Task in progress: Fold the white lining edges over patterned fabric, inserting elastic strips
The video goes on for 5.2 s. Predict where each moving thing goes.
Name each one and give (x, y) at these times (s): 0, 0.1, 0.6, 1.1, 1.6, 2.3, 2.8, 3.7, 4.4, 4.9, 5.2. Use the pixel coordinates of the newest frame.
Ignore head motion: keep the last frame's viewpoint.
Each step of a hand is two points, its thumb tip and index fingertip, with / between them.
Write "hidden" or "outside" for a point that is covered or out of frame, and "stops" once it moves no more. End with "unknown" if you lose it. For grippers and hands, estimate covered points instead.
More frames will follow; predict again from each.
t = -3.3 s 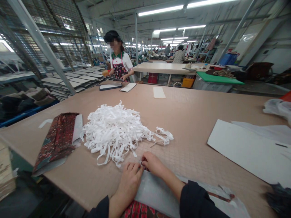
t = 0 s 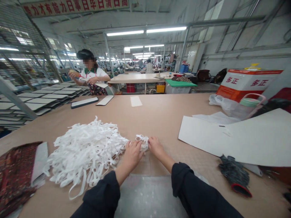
small tangle of white elastic strips: (143, 143) (143, 143) (151, 143) (174, 163) (174, 165) (142, 146) stops
white elastic strip: hidden hidden (172, 136) (182, 141) (174, 137) (200, 138) (173, 155) (168, 181) (160, 184) (162, 189) (176, 191)
left hand: (142, 153)/(143, 143) (145, 149)/(145, 140) (141, 141)/(142, 142) unknown
right hand: (149, 145)/(147, 143) (148, 145)/(147, 145) (192, 131)/(194, 133) (202, 126)/(203, 128) (183, 123)/(183, 125) (214, 124)/(215, 126) (189, 141)/(188, 145) (176, 177)/(171, 180) (164, 185)/(164, 190) (179, 170)/(181, 173) (180, 168)/(180, 173)

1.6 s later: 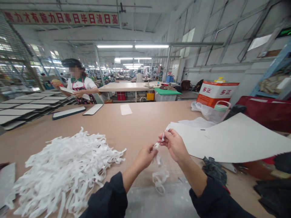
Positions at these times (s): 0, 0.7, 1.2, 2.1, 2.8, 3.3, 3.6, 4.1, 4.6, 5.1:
small tangle of white elastic strips: (160, 173) (130, 156) stops
white elastic strip: (160, 144) (182, 143) (158, 162) (154, 190) (147, 194) (149, 200) (163, 199) (156, 207) (154, 195) (154, 195)
left hand: (158, 151)/(158, 147) (137, 147)/(137, 137) (154, 170)/(154, 176) (148, 190)/(150, 196) (153, 212)/(151, 196) (141, 211)/outside unknown
right hand: (166, 130)/(166, 132) (191, 129)/(193, 131) (171, 147)/(171, 150) (162, 184)/(158, 188) (151, 195)/(150, 200) (165, 177)/(167, 180) (166, 175)/(167, 179) (157, 184)/(159, 187) (187, 181)/(188, 178) (188, 191)/(189, 191)

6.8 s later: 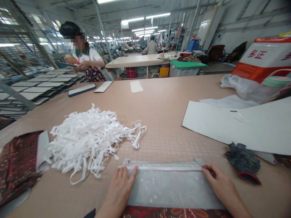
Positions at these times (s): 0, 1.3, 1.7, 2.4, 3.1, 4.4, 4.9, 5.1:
red patterned fabric panel with white lining: (167, 190) (167, 190) (167, 190) (167, 190) (167, 190) (176, 186) (181, 183) (180, 183)
white elastic strip: (165, 168) (159, 166) (160, 166) (157, 165) (158, 168) (155, 164) (165, 165) (165, 164)
left hand: (124, 179)/(135, 167) (162, 176)/(166, 169) (164, 174)/(172, 166) (137, 177)/(148, 168) (134, 180)/(143, 170) (186, 168)/(189, 167) (201, 164)/(199, 163) (203, 165)/(202, 166)
right hand: (204, 169)/(203, 169) (207, 166)/(204, 166) (208, 166)/(204, 166) (206, 178)/(195, 167) (197, 174)/(186, 166) (213, 169)/(211, 170) (211, 165)/(207, 158) (210, 164)/(208, 157)

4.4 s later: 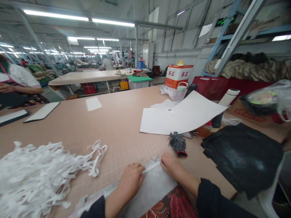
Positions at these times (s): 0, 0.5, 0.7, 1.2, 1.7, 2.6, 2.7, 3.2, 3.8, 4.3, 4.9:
red patterned fabric panel with white lining: (139, 199) (141, 194) (140, 195) (140, 194) (140, 195) (139, 196) (139, 197) (137, 200) (133, 203) (132, 205) (135, 208)
white elastic strip: (117, 187) (127, 181) (127, 181) (126, 181) (126, 181) (126, 181) (126, 181) (126, 181) (126, 181) hidden hidden
left hand: (142, 174)/(146, 171) (155, 163)/(154, 163) (156, 164)/(156, 165) (154, 168)/(157, 162) (155, 168)/(158, 161) (152, 165)/(154, 165) (151, 166)/(153, 167) (140, 178)/(142, 178) (129, 186)/(131, 187) (108, 197)/(111, 200) (100, 206)/(103, 205)
right hand: (164, 163)/(163, 164) (161, 161)/(158, 156) (161, 159)/(158, 155) (159, 159)/(159, 161) (160, 159)/(159, 159) (160, 160)/(155, 161) (160, 163)/(154, 163) (158, 172)/(155, 171) (143, 182)/(139, 180) (143, 174)/(140, 179) (156, 176)/(149, 176)

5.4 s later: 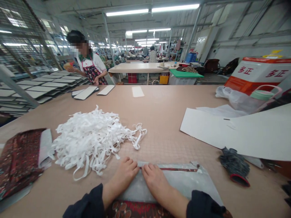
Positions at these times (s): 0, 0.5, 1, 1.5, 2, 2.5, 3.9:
red patterned fabric panel with white lining: (163, 190) (163, 190) (160, 191) (158, 192) (161, 189) (162, 191) (156, 194)
left hand: (138, 170)/(138, 172) (134, 171)/(134, 172) (124, 178)/(129, 173) (123, 177)/(128, 174) (124, 177)/(129, 173) (123, 173)/(126, 166) (122, 174)/(127, 168)
right hand: (147, 174)/(144, 173) (155, 172)/(150, 173) (133, 170)/(132, 174) (129, 169)/(127, 171) (140, 178)/(139, 175) (149, 169)/(147, 170) (126, 163)/(124, 166)

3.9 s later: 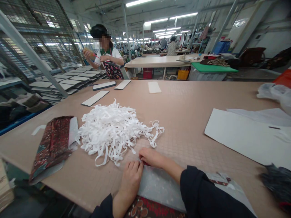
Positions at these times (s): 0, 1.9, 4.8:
left hand: (139, 168)/(143, 164) outside (179, 153)/(175, 157)
right hand: (142, 159)/(140, 160) (194, 193)/(188, 192) (254, 143)/(258, 143)

